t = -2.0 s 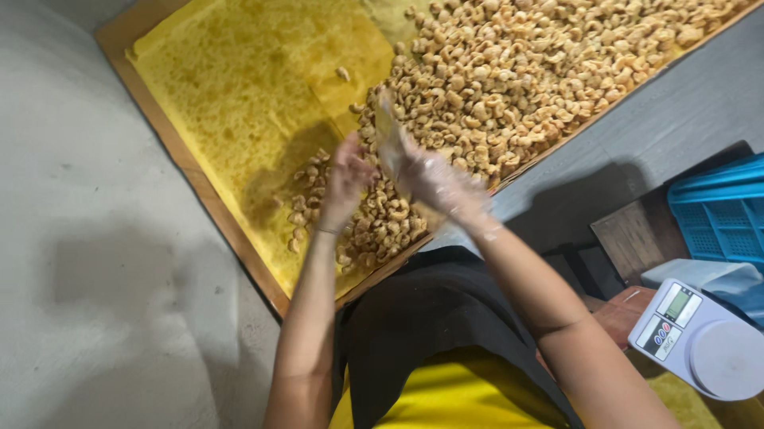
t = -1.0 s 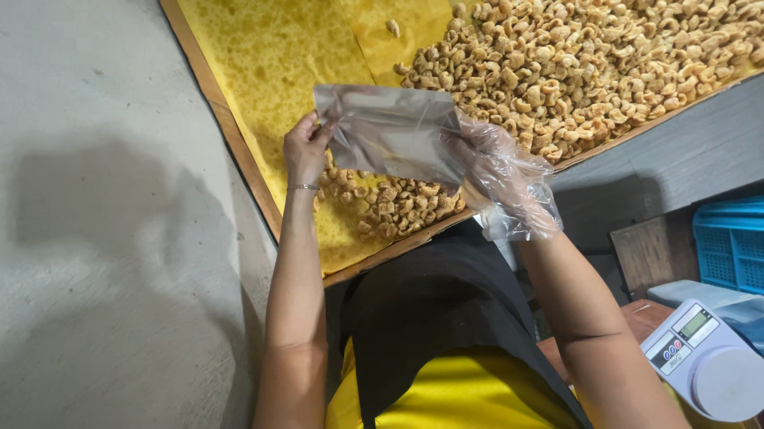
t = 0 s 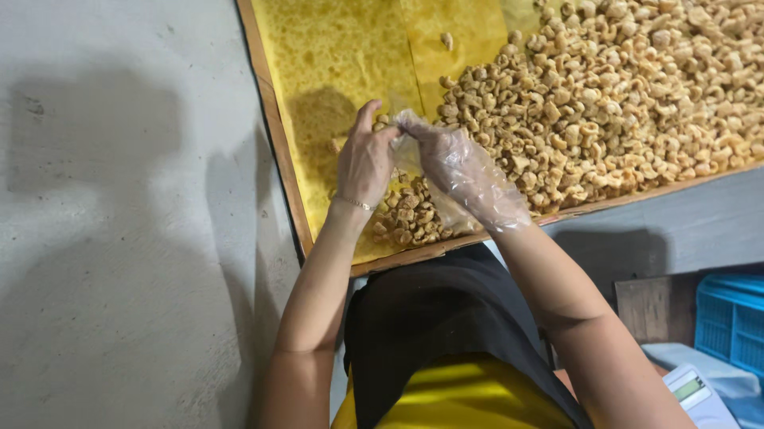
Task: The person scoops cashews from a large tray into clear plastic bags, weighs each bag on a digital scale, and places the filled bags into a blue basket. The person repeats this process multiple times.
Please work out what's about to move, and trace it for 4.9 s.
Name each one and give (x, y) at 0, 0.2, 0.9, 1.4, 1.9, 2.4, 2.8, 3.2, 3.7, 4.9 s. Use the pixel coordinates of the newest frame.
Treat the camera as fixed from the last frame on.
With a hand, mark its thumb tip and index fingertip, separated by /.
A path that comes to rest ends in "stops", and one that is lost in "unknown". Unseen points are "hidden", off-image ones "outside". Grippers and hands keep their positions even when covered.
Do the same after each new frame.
clear plastic snack pouch: (401, 141) (377, 130) (316, 169) (333, 170) (399, 151) (393, 155) (359, 154) (370, 155) (366, 156) (375, 162)
left hand: (377, 142)/(393, 135) (345, 150)/(362, 107) (306, 188)/(293, 149) (323, 189)/(311, 148) (406, 175)/(377, 133) (396, 178)/(376, 142) (362, 172)/(344, 141) (371, 172)/(356, 140) (368, 174)/(352, 143) (373, 181)/(360, 148)
right hand: (418, 135)/(403, 122) (393, 105)/(386, 71) (362, 213)/(342, 182) (381, 176)/(377, 160) (434, 104)/(423, 92) (425, 101)/(407, 91) (433, 232)/(422, 204) (480, 207)/(478, 187) (416, 153)/(410, 123) (392, 247)/(381, 214)

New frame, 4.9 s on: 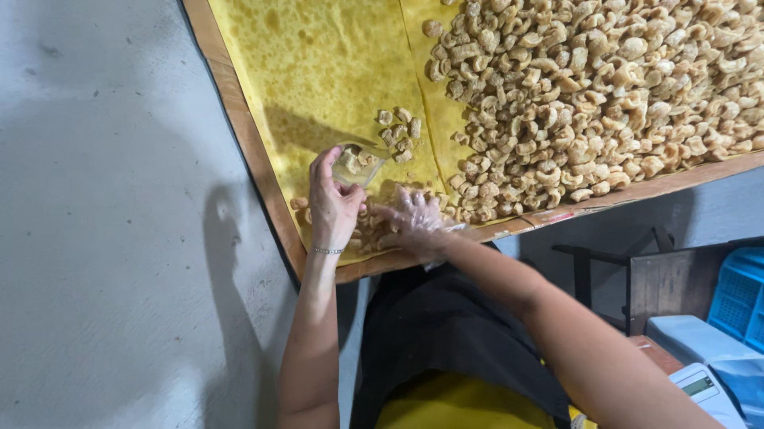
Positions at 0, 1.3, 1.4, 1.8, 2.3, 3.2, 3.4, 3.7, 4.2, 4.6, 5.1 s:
clear plastic snack pouch: (357, 164) (375, 170) (391, 166) (399, 169) (383, 185) (363, 179) (362, 180) (332, 183) (322, 193) (354, 191) (345, 210)
left hand: (357, 186)/(338, 149) (381, 186)/(358, 145) (401, 187)/(370, 140) (412, 188)/(387, 140) (372, 199)/(368, 157) (358, 198)/(345, 156) (356, 198)/(343, 158) (330, 203)/(315, 165) (320, 215)/(303, 176) (364, 207)/(333, 167) (341, 222)/(326, 187)
right hand: (385, 247)/(372, 209) (430, 140)/(434, 113) (422, 149)/(427, 113) (427, 140)/(410, 134) (469, 108)/(452, 126) (498, 169)/(492, 161) (462, 211)/(447, 189) (424, 153)/(426, 128) (406, 183)/(384, 178) (373, 182)/(375, 155) (397, 116)/(397, 116)

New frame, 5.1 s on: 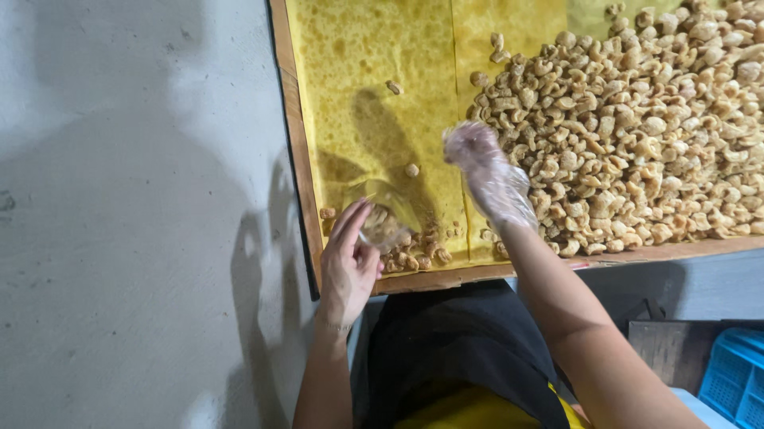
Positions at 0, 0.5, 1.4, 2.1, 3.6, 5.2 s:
clear plastic snack pouch: (383, 222) (331, 190) (327, 223) (395, 213) (386, 224) (397, 214)
left hand: (377, 233)/(370, 197) (324, 220)/(309, 174) (321, 245)/(305, 199) (402, 233)/(383, 189) (376, 236)/(380, 195) (383, 238)/(390, 196)
right hand: (446, 145)/(446, 144) (410, 109)/(404, 92) (387, 286)/(371, 264) (410, 202)/(421, 174) (418, 250)/(423, 233) (580, 167)/(580, 174)

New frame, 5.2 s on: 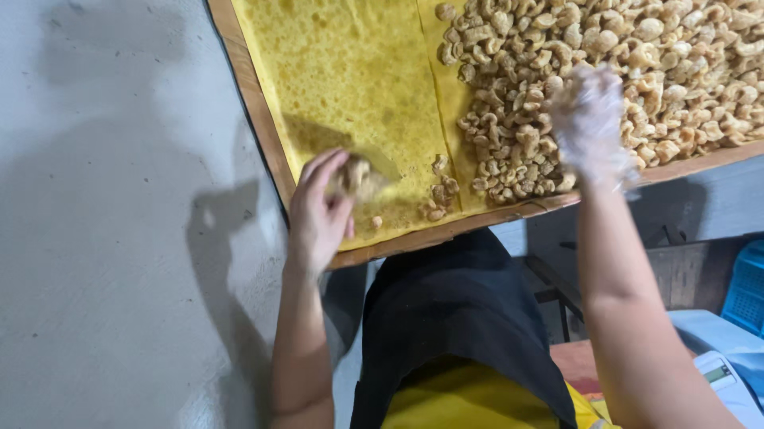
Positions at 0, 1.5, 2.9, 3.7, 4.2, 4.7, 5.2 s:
clear plastic snack pouch: (357, 178) (369, 155) (386, 144) (424, 153) (558, 112) (597, 94) outside
left hand: (347, 205)/(346, 159) (356, 179)/(357, 135) (374, 165)/(375, 122) (409, 169)/(425, 127) (526, 132)/(557, 82) (560, 110)/(599, 65) (740, 233)/outside
right hand: (563, 97)/(564, 104) (390, 208)/(388, 203) (445, 156)/(440, 151) (549, 128)/(543, 124) (667, 84)/(670, 66) (592, 165)/(590, 162) (675, 272)/(678, 266)

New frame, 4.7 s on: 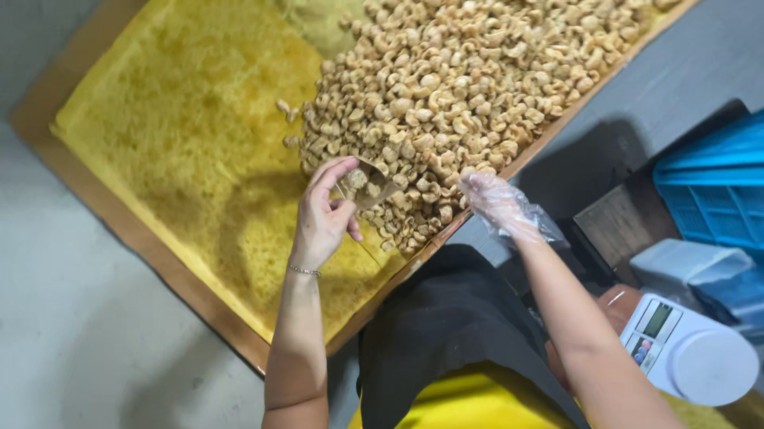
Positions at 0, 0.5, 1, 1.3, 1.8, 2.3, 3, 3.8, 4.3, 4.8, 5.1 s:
clear plastic snack pouch: (364, 185) (553, 231) outside outside outside outside outside outside (687, 426) (671, 428) (659, 412)
left hand: (351, 205)/(357, 164) (524, 228)/(561, 211) outside outside outside outside outside outside outside (728, 411)/(739, 393) (718, 370)/(722, 359)
right hand: (461, 190)/(460, 187) (558, 251)/(562, 243) outside outside outside outside outside outside outside outside outside

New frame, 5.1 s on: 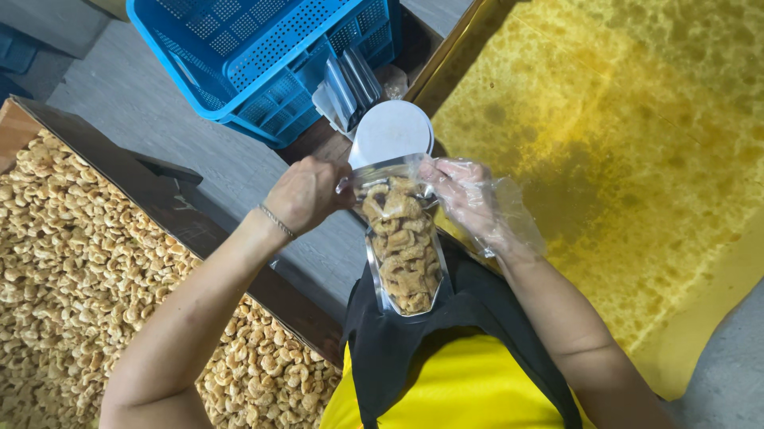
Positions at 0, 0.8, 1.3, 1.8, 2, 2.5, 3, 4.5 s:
clear plastic snack pouch: (401, 240) (404, 248) (344, 228) (265, 177) (252, 157) outside (276, 119) (238, 76)
left hand: (354, 195)/(347, 188) (374, 206)/(362, 199) (318, 166)/(321, 161) (235, 141)/(225, 144) (188, 117)/(194, 107) (208, 5)/outside (268, 115)/(275, 99) (359, 134)/(375, 120)
right hand: (421, 170)/(421, 174) (401, 178)/(397, 179) (342, 162)/(329, 159) (273, 117)/(275, 130) (270, 105)/(269, 111) (370, 8)/(370, 18) (339, 46)/(343, 58) (369, 75)/(371, 58)

